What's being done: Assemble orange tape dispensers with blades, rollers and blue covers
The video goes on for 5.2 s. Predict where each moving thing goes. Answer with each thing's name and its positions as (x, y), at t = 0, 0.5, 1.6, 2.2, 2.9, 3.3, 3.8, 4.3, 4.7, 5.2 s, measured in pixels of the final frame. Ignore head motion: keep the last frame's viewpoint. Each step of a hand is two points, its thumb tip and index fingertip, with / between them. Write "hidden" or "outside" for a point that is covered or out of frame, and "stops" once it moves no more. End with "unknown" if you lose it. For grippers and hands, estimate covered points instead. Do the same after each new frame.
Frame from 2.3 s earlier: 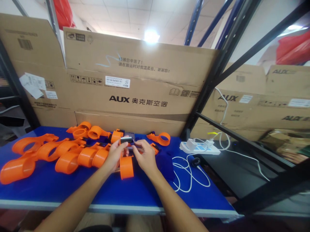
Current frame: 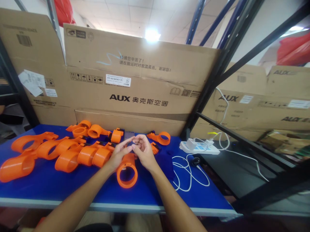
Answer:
orange tape dispenser: (127, 171) (126, 167) (124, 161) (124, 162) (123, 160) (130, 158) (135, 154) (132, 150) (122, 141) (119, 140)
blue plastic cover: hidden hidden hidden (163, 151) (128, 131) (136, 137) (137, 140) (137, 142) (132, 145) (131, 144)
left hand: (133, 146)/(134, 138) (126, 139)/(132, 136) (121, 135)/(126, 132) (122, 135)/(128, 133) (117, 135)/(124, 130) (122, 137)/(127, 134) (124, 139)/(124, 134) (123, 141)/(124, 130) (126, 142)/(122, 131) (124, 140)/(122, 132)
right hand: (132, 144)/(136, 139) (135, 140)/(135, 140) (157, 155)/(163, 154) (166, 144)/(163, 143) (131, 131)/(127, 130) (133, 138)/(130, 129) (134, 143)/(134, 135) (133, 147)/(135, 133) (131, 150)/(129, 137) (130, 150)/(130, 136)

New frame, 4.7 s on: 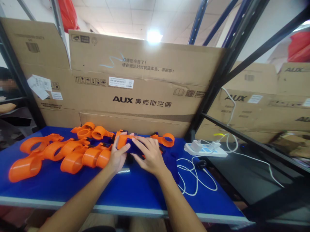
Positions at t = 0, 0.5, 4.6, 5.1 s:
orange tape dispenser: (125, 142) (122, 142) (111, 156) (101, 155)
orange tape dispenser: (26, 168) (26, 168) (32, 117) (77, 117)
orange tape dispenser: (55, 151) (55, 151) (45, 143) (84, 140)
left hand: (130, 144)/(125, 133) (127, 142)/(125, 133) (46, 124)/(27, 114) (83, 124)/(71, 114)
right hand: (134, 152)/(132, 138) (134, 152)/(133, 138) (116, 146)/(116, 140) (113, 146)/(114, 137)

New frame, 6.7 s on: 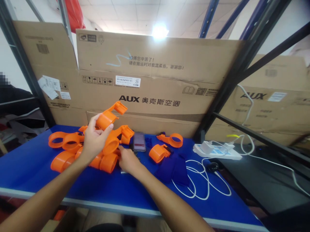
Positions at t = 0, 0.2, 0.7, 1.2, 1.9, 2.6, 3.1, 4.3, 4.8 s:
orange tape dispenser: (109, 162) (110, 161) (101, 156) stops
orange tape dispenser: (108, 117) (112, 118) (116, 124) (120, 141) (119, 155) (116, 163) hidden (108, 161) (108, 161)
orange tape dispenser: (113, 141) (116, 142) (123, 145) (144, 148) (145, 151) (142, 155) (136, 163) (128, 162) (130, 162)
left hand: (113, 124)/(105, 115) (115, 126)/(108, 115) (120, 131)/(112, 122) (125, 145)/(117, 141) (121, 162)/(111, 152) (117, 167)/(110, 155) (132, 149)/(134, 142) (128, 139)/(129, 144) (130, 140)/(131, 144)
right hand: (119, 158)/(115, 147) (117, 158)/(111, 150) (136, 141)/(133, 131) (155, 129)/(154, 131) (156, 130)/(154, 131) (151, 132)/(149, 133) (140, 137)/(138, 141) (135, 173)/(133, 170) (145, 170)/(143, 171)

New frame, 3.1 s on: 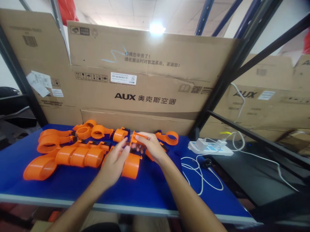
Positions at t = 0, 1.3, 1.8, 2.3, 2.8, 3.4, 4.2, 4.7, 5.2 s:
orange tape dispenser: (132, 162) (124, 160) (125, 161) (126, 160) (126, 161) (126, 161) (126, 160) (126, 161) (124, 163)
left hand: (127, 148)/(130, 140) (123, 137)/(125, 142) (126, 139)/(127, 143) stops
right hand: (135, 135)/(133, 140) (131, 172)/(129, 169) (141, 168)/(139, 170) (137, 167)/(137, 170) (138, 169)/(137, 171) (135, 167)/(134, 168) (144, 139)/(145, 142) (143, 138)/(145, 141) (145, 139)/(146, 144)

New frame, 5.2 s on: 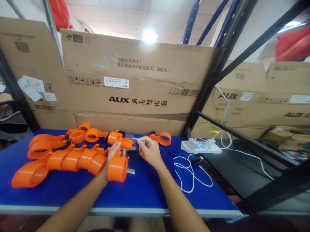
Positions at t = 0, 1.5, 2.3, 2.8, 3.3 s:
orange tape dispenser: (118, 164) hidden (126, 170) stops
right hand: (138, 140)/(139, 145) (132, 154)/(128, 155) (136, 148)/(135, 139) (136, 148)/(133, 142) (136, 150)/(131, 143)

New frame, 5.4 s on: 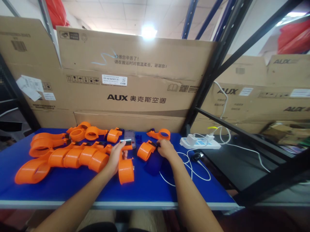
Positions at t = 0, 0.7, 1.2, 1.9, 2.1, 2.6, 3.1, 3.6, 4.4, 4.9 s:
orange tape dispenser: (126, 168) (126, 167) (126, 167) (126, 167) (128, 168) (128, 169) (126, 169) (127, 169) (123, 177) (124, 177)
dark roller: (127, 142) (127, 142) (127, 142) (126, 141) (126, 141) (124, 142) (125, 142) (124, 142) (129, 148) (128, 149)
small blue plastic clip: hidden hidden hidden (134, 139) (135, 141) (132, 145) (132, 146) (132, 147) (134, 151) (134, 150)
left hand: (126, 141)/(125, 148) (126, 141)/(125, 147) (126, 141)/(125, 147) (124, 139)/(127, 149) (126, 140)/(127, 146) (129, 145)/(126, 148) (130, 145)/(126, 147) (129, 147)/(125, 149) (132, 156)/(132, 137) (132, 154)/(137, 141)
right hand: (160, 147)/(155, 144) (160, 147)/(158, 146) (162, 142)/(158, 136) (135, 143)/(135, 138) (134, 143)/(136, 138) (134, 146)/(133, 145) (135, 149)/(132, 147) (134, 150)/(130, 147) (136, 146)/(133, 140) (131, 150)/(137, 147)

